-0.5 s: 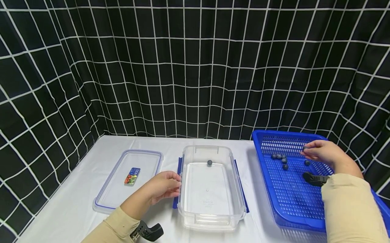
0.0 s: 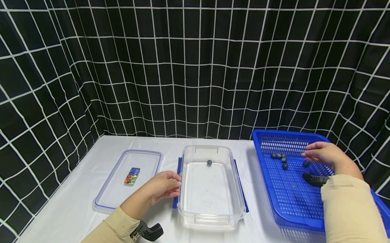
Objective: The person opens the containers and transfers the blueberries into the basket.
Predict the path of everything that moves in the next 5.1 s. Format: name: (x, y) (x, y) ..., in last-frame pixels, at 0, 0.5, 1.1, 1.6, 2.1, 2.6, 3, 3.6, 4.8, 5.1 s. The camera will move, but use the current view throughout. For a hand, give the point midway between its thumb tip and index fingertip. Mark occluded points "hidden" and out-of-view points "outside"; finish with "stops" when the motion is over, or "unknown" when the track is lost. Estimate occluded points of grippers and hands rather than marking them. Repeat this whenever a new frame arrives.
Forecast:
dark blueberry: (304, 151) hidden hidden (310, 170) stops
dark blueberry: (209, 162) (209, 162) (209, 162) (209, 162) (209, 162) (203, 163) (190, 166) (187, 164) (206, 140) (228, 129)
right hand: (303, 147) (297, 136) (262, 124) (227, 135) (216, 152) (209, 157) (201, 159) (197, 162) (215, 138) (234, 129)

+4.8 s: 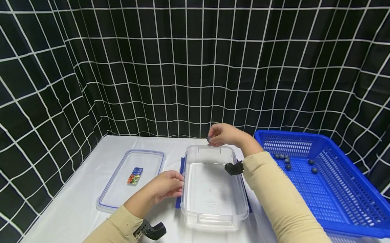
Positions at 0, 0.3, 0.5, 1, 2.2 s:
dark blueberry: (209, 140) (231, 129) (249, 126) (291, 137) (308, 152)
right hand: (217, 138) (237, 129) (254, 125) (292, 134) (306, 149)

